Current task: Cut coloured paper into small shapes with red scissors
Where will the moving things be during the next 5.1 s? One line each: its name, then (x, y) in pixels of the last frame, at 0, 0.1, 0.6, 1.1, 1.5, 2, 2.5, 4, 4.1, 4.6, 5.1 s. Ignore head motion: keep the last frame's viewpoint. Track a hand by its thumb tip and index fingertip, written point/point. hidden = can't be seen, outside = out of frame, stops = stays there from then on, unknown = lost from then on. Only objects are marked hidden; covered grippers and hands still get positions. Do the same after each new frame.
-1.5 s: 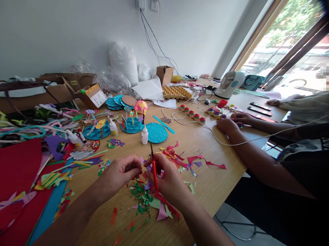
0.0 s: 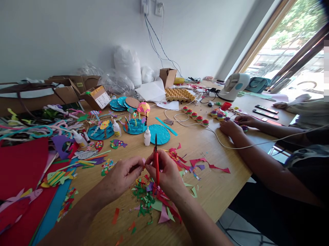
red scissors: (157, 163) (155, 163) (156, 173) (152, 185) (151, 184) (150, 182) (151, 185) (155, 187) (154, 188) stops
left hand: (145, 166)/(143, 175) (145, 167)/(143, 177) (143, 162)/(143, 171) (142, 162)/(142, 169) (143, 160)/(145, 167) (144, 161)/(145, 168) (144, 163)/(146, 172) (143, 166)/(143, 171) (143, 165)/(143, 171) (143, 168)/(144, 174) (142, 170)/(142, 175)
right hand: (146, 167)/(149, 163) (145, 167)/(148, 163) (147, 170)/(153, 173) (148, 179)/(154, 185) (147, 178)/(152, 180) (148, 178)/(150, 178) (149, 180)/(152, 183) (152, 185)/(157, 192) (151, 185)/(156, 192) (151, 186)/(156, 193) (151, 188)/(157, 195)

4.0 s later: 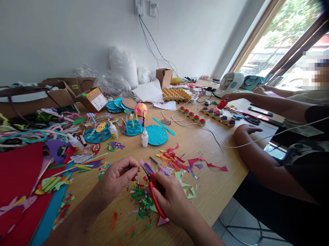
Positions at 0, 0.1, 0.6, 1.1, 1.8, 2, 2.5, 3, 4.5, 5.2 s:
red scissors: (153, 189) (152, 190) (151, 191) (152, 192) (157, 193) (160, 193) (159, 186) (157, 194) (131, 191) (126, 217)
tiny orange paper piece: (139, 169) (139, 169) (139, 171) (138, 173) (133, 173) (112, 160) (102, 168) hidden hidden hidden
orange paper strip: (114, 220) (114, 220) (114, 220) (114, 220) (114, 220) (114, 220) (114, 220) (114, 220) (118, 203) (110, 190)
left hand: (140, 168)/(139, 174) (140, 168)/(140, 174) (140, 170)/(141, 177) (139, 173)/(139, 177) (131, 171)/(129, 176) (113, 161)/(112, 167) (101, 169)/(102, 175) (107, 194)/(114, 197) (114, 207)/(110, 215) (110, 198)/(112, 203)
right hand: (150, 187)/(155, 194) (149, 187)/(154, 194) (149, 189)/(154, 195) (148, 190)/(155, 197) (152, 189)/(161, 197) (158, 187)/(163, 193) (156, 184)/(161, 191) (155, 190)/(162, 198) (122, 201)/(129, 197) (124, 213)/(128, 221)

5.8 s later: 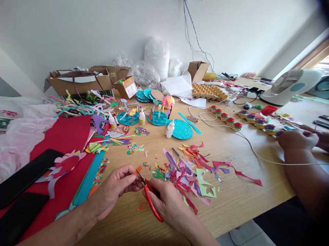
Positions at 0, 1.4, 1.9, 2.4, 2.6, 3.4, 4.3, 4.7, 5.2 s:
red scissors: (149, 195) (163, 157) (176, 153) (175, 171) (175, 171) (180, 175) (183, 179) stops
orange paper strip: (139, 169) (153, 160) (162, 152) (167, 148) (169, 149) (172, 152) (175, 155) stops
left hand: (140, 175)/(139, 182) (152, 161)/(150, 166) (164, 153)/(160, 158) (173, 149)/(167, 152) (174, 151)/(169, 154) (176, 153)/(172, 157) (181, 155)/(176, 159) (179, 155)/(176, 157) (182, 157)/(180, 160)
right hand: (146, 190)/(151, 200) (153, 160)/(157, 157) (166, 155)/(170, 154) (173, 166)/(177, 171) (172, 165)/(177, 171) (179, 171)/(186, 179) (182, 176)/(190, 182) stops

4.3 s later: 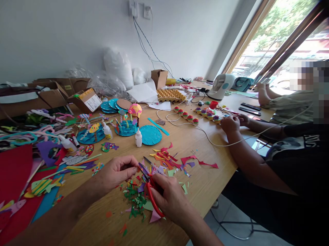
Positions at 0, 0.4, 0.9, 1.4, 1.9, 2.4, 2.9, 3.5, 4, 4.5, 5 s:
red scissors: (151, 191) (152, 191) (153, 190) (152, 192) (154, 193) (154, 193) (155, 194) (155, 196) (155, 197) (158, 200) (158, 196)
orange paper strip: (138, 169) (138, 168) (141, 168) (140, 171) (140, 170) (142, 170) (143, 173) (142, 173) (141, 174) (102, 170) (95, 171)
left hand: (141, 169)/(138, 174) (139, 169)/(137, 171) (143, 169)/(143, 173) (143, 172)/(141, 177) (142, 170)/(140, 173) (144, 171)/(142, 175) (146, 174)/(144, 179) (143, 174)/(141, 178) (141, 173)/(138, 179) (102, 170)/(100, 175) (93, 171)/(91, 176)
right hand: (149, 187)/(156, 192) (150, 187)/(158, 194) (151, 187)/(158, 194) (151, 189)/(159, 197) (151, 189)/(160, 198) (152, 189)/(161, 197) (152, 191)/(161, 198) (153, 192)/(162, 200) (153, 192)/(164, 200) (157, 192)/(163, 200) (154, 189)/(161, 197)

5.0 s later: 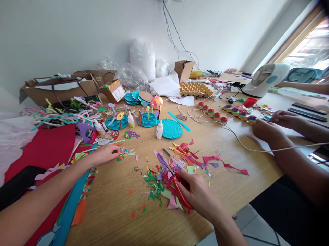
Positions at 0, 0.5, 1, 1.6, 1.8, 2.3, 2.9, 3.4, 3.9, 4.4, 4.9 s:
red scissors: (177, 187) (176, 187) (174, 189) (172, 185) (172, 185) (170, 184) (173, 181) (162, 164) (169, 160) stops
small orange paper offcut: (131, 191) (131, 191) (131, 191) (131, 191) (131, 191) (133, 189) (138, 180) (153, 164) (157, 159) stops
left hand: (119, 153)/(117, 156) (129, 190)/(132, 191) (130, 189)/(131, 194) (130, 188)/(131, 195) (129, 184)/(132, 189) (129, 187)/(131, 193) (133, 181)/(135, 187) (156, 166)/(153, 164) (155, 158)/(157, 165) (156, 158)/(156, 167) (158, 160)/(159, 168)
right hand: (174, 180)/(181, 189) (173, 181)/(179, 191) (170, 182)/(176, 193) (169, 182)/(175, 191) (169, 180)/(175, 191) (166, 179)/(173, 189) (162, 179)/(171, 182) (154, 169)/(155, 164) (157, 161)/(162, 159) (160, 162)/(165, 160) (160, 162)/(164, 160)

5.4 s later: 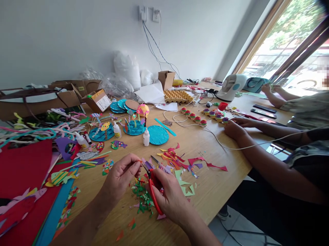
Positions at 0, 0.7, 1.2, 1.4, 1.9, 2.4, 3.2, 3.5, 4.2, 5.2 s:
red scissors: (152, 187) (153, 187) (155, 190) (155, 190) (156, 190) (156, 190) (157, 191) stops
small orange paper offcut: (141, 163) (144, 163) (145, 165) (145, 166) (145, 164) (146, 167) stops
left hand: (140, 162)/(141, 170) (144, 165)/(145, 174) (146, 168)/(147, 176) (145, 167)/(145, 176) (145, 165)/(144, 172) (147, 168)/(148, 173) (147, 169)/(148, 174) (146, 169)/(146, 174) (148, 172)/(149, 177) (145, 169)/(146, 173)
right hand: (149, 184)/(154, 188) (150, 183)/(154, 189) (153, 186)/(159, 193) (153, 187)/(160, 193) (155, 187)/(161, 194) (153, 186)/(159, 192) (156, 189)/(162, 196) (156, 190)/(163, 197) (154, 189)/(162, 197) (156, 190)/(165, 198)

